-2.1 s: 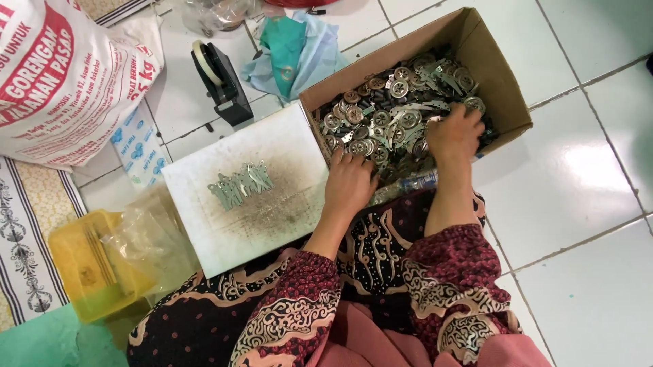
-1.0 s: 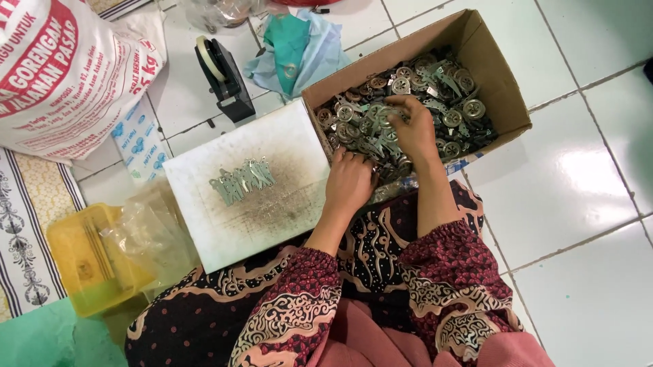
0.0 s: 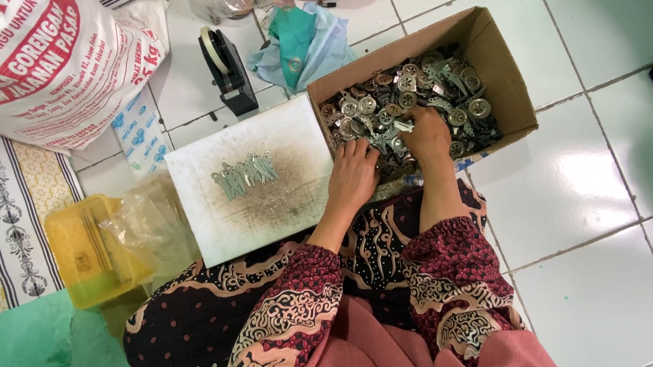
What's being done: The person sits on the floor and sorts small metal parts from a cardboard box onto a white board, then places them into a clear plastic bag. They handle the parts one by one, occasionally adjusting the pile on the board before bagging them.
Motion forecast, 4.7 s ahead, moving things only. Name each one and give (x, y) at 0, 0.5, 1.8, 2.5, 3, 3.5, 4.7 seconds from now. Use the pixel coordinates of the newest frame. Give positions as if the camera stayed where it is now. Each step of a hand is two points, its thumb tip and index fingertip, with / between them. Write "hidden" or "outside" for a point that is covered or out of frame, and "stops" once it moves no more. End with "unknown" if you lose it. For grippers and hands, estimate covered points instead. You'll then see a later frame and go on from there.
few flat metal pieces: hidden hidden (375, 135) (373, 143) (369, 139) (368, 134) (271, 166)
left hand: (374, 168)/(373, 157) (372, 169)/(371, 168) (373, 152)/(369, 128) (372, 147)/(374, 134) (370, 147)/(369, 131) (363, 145)/(360, 123) (274, 201)/(250, 168)
right hand: (402, 136)/(406, 121) (400, 136)/(403, 126) (381, 135)/(380, 136) (385, 142)/(388, 136) (387, 136)/(383, 117) (379, 139)/(377, 136) (264, 165)/(266, 162)

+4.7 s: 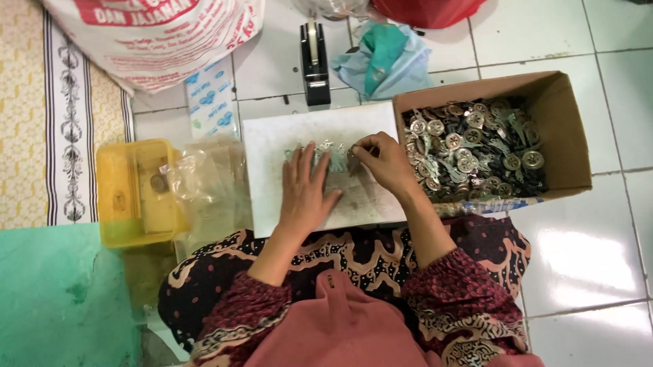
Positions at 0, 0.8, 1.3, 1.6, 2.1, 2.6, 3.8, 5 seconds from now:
left hand: (341, 190)/(329, 153) (345, 190)/(321, 151) (426, 187)/(431, 161) (422, 177)/(423, 164) (447, 163)/(441, 140) (445, 150)/(439, 149) (438, 153)/(439, 148) (444, 162)/(446, 157)
right hand: (349, 153)/(348, 151) (350, 160)/(352, 144) (436, 163)/(435, 152) (445, 165)/(438, 159) (461, 151)/(453, 147) (460, 154)/(453, 152) (473, 145)/(475, 138) (449, 167)/(446, 158)

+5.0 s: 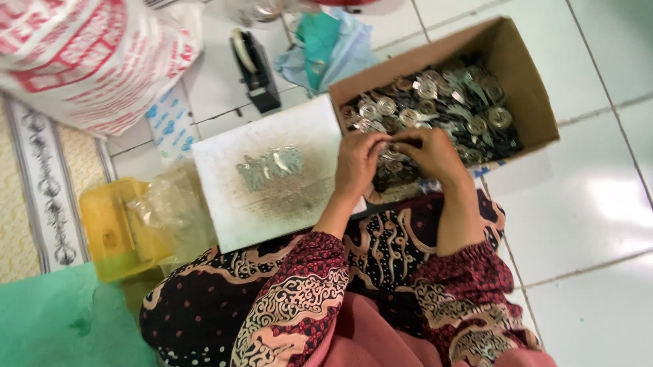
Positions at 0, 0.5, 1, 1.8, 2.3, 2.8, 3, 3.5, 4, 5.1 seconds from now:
clear plastic bag: (174, 209) (174, 209) (174, 209) (174, 209) (172, 215) (161, 216) (115, 241) (104, 283) (191, 247) (215, 218)
few flat metal pieces: (388, 142) (283, 243) (261, 190) (255, 197) hidden hidden hidden hidden hidden hidden
left hand: (388, 145)/(390, 139) (281, 242)/(280, 220) (245, 198)/(236, 178) (232, 202)/(212, 182) (146, 215)/(133, 214) (123, 219)/(121, 217) (30, 264)/(41, 258) outside/(9, 327) (218, 257)/(198, 264) (211, 233)/(207, 227)
right hand: (394, 149)/(391, 140) (291, 253)/(289, 246) (263, 190)/(268, 181) (253, 206)/(258, 189) (164, 215)/(166, 195) (153, 226)/(159, 189) (138, 259)/(146, 225) (190, 287)/(201, 277) (230, 240)/(241, 240) (230, 222)/(241, 214)

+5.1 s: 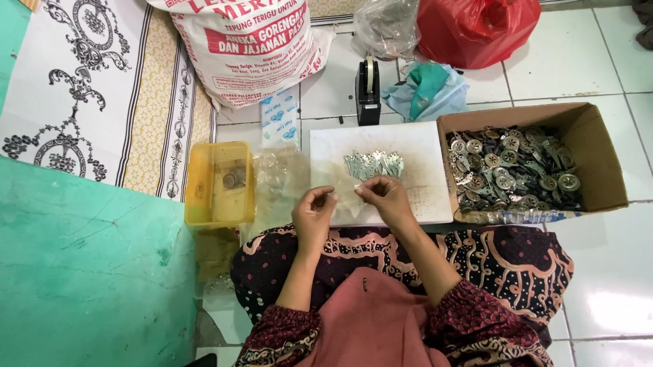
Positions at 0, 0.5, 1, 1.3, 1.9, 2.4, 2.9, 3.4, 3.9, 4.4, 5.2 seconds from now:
clear plastic bag: (332, 188) (349, 179) (351, 180) (356, 183) (352, 199) (354, 198) (351, 198) (363, 190) (381, 191) (385, 196) (371, 202)
small silver metal pieces: hidden hidden (396, 163) (400, 156) (356, 191) hidden hidden hidden hidden hidden hidden
small silver metal pieces: hidden hidden hidden hidden hidden hidden hidden (377, 162) (392, 163) (404, 158) (368, 183)
left hand: (337, 195)/(333, 190) (348, 175)/(345, 173) (348, 176)/(346, 173) (350, 176)/(349, 173) (347, 172)/(350, 168) (337, 170)/(336, 163) (341, 192)/(345, 189) (349, 183)/(356, 183) (368, 184)/(376, 186) (373, 179)/(379, 182) (359, 179)/(364, 183)
right hand: (353, 191)/(360, 189) (383, 172)/(402, 153) (401, 170)/(401, 162) (403, 162)/(407, 145) (358, 179)/(361, 184) (365, 199)/(377, 191) (368, 173)/(366, 160) (373, 170)/(381, 156) (388, 170)/(391, 162) (399, 155)/(407, 139) (371, 178)/(367, 177)

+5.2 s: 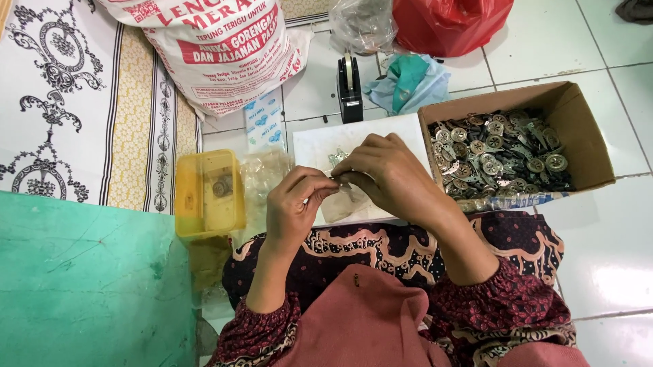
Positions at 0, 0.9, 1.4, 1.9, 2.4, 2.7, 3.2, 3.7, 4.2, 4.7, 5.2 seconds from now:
clear plastic bag: (344, 200) (350, 189) (351, 187) (355, 188) (358, 194) (349, 198) (344, 192) (334, 186) (363, 184) (355, 186) (355, 188)
small pile of flat silver metal parts: (339, 158) (339, 158) (347, 160) (351, 162) (343, 167) (343, 167) (343, 167) (365, 166) (376, 165) (381, 169) (382, 172)
small silver metal pieces: hidden hidden (362, 162) (374, 160) (355, 158) (338, 170) hidden hidden hidden hidden hidden
small silver metal pieces: hidden hidden hidden hidden hidden hidden hidden hidden hidden (379, 167) (362, 140)
left hand: (331, 179)/(337, 182) (330, 183)/(334, 182) (331, 177)/(335, 178) (337, 181)/(339, 181) (344, 176)/(345, 181) (336, 181)/(337, 185) (321, 184)/(320, 189) (313, 181)/(315, 184) (346, 179)/(346, 183) (338, 175)/(337, 179) (339, 173)/(338, 177)
right hand: (342, 176)/(338, 176) (363, 166)/(356, 151) (362, 171)/(363, 159) (376, 166)/(374, 155) (352, 156)/(356, 140) (347, 173)/(340, 162) (359, 151)/(352, 143) (337, 186)/(326, 170) (383, 173)/(379, 161) (382, 173)/(380, 165) (362, 154)/(372, 143)

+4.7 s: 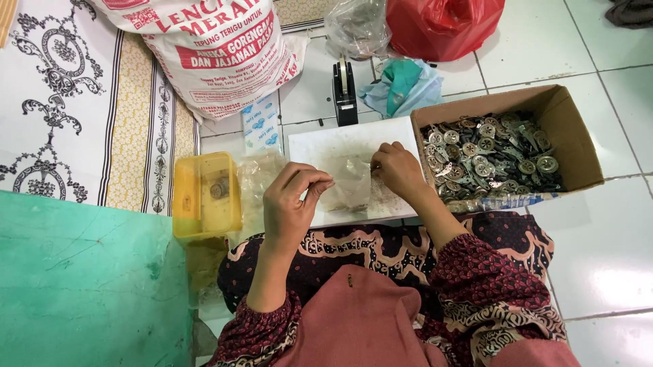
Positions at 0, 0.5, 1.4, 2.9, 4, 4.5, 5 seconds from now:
small pile of flat silver metal parts: (375, 170) (376, 173) (377, 181) (377, 181) (373, 174) (362, 169) (367, 173)
small silver metal pieces: (374, 168) (353, 141) hidden hidden hidden hidden hidden
left hand: (330, 175)/(330, 178) (331, 172)/(331, 177) (326, 177)/(324, 183) (331, 177)/(330, 182) (318, 184)/(318, 188) stops
right hand: (377, 174)/(376, 167) (354, 154)/(363, 143) (381, 146)/(378, 134) (361, 150)/(365, 136) (386, 191)/(388, 182) (374, 177)/(377, 167) (374, 176)/(375, 168)

